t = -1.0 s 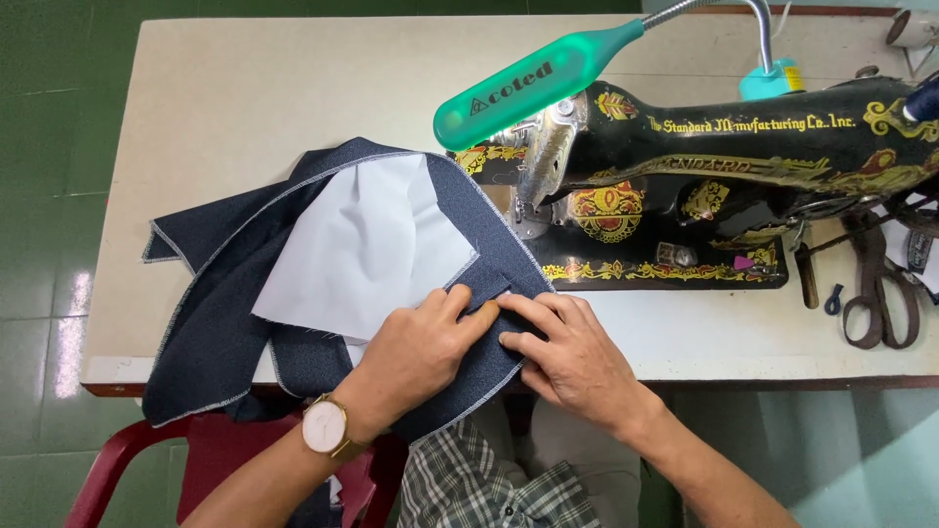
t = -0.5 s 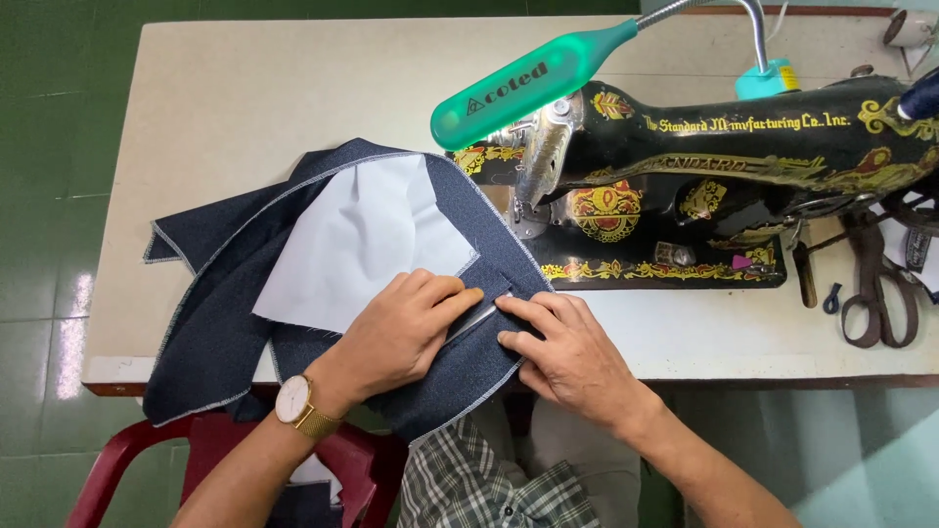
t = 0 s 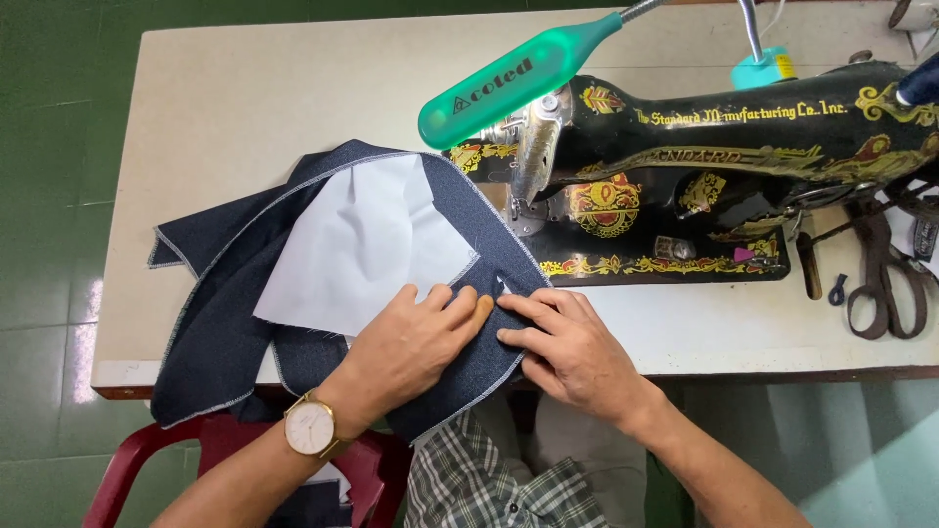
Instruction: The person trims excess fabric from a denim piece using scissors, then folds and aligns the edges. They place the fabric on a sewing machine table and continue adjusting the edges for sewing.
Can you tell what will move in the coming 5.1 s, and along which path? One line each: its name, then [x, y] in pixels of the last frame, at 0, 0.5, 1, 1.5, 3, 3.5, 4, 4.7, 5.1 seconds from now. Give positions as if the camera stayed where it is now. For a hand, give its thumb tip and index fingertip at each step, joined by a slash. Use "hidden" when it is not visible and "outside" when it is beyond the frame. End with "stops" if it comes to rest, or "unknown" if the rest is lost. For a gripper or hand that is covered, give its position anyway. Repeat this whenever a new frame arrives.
dark blue denim piece with white pocket lining: [359, 286] [361, 286] [357, 289] [347, 289] [558, 384] [647, 406] [679, 430] [420, 306] [427, 305]
left hand: [454, 327]/[482, 307] [460, 320]/[492, 298] [504, 367]/[487, 306] [434, 315]/[429, 277] [484, 407]/[535, 393] [919, 453]/outside [555, 405]/[574, 401] [348, 306]/[311, 245] [350, 308]/[314, 248]
right hand: [527, 347]/[496, 337] [529, 351]/[504, 330] [521, 344]/[502, 291] [505, 342]/[483, 305] [672, 399]/[652, 339] unknown

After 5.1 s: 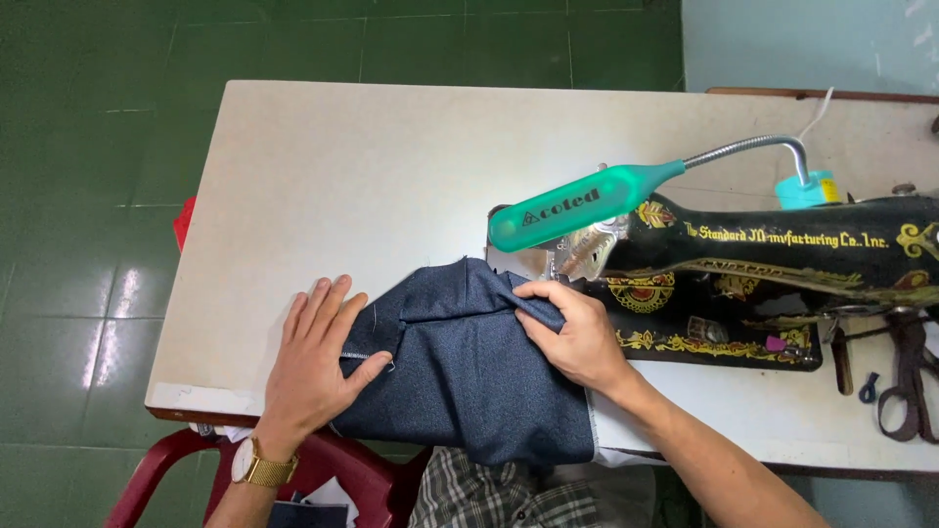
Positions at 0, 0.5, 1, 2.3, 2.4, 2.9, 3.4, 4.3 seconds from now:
dark blue denim piece with white pocket lining: [467, 362] [456, 359] [446, 343] stops
left hand: [394, 356]/[366, 295] [365, 302]/[353, 304] [495, 345]/[501, 316] [494, 362]/[503, 306] stops
right hand: [521, 315]/[514, 291] [518, 302]/[514, 273] [514, 298]/[511, 270] [523, 343]/[506, 318] [523, 343]/[507, 319] [563, 339]/[563, 327] [537, 354]/[528, 316] [533, 345]/[525, 317]

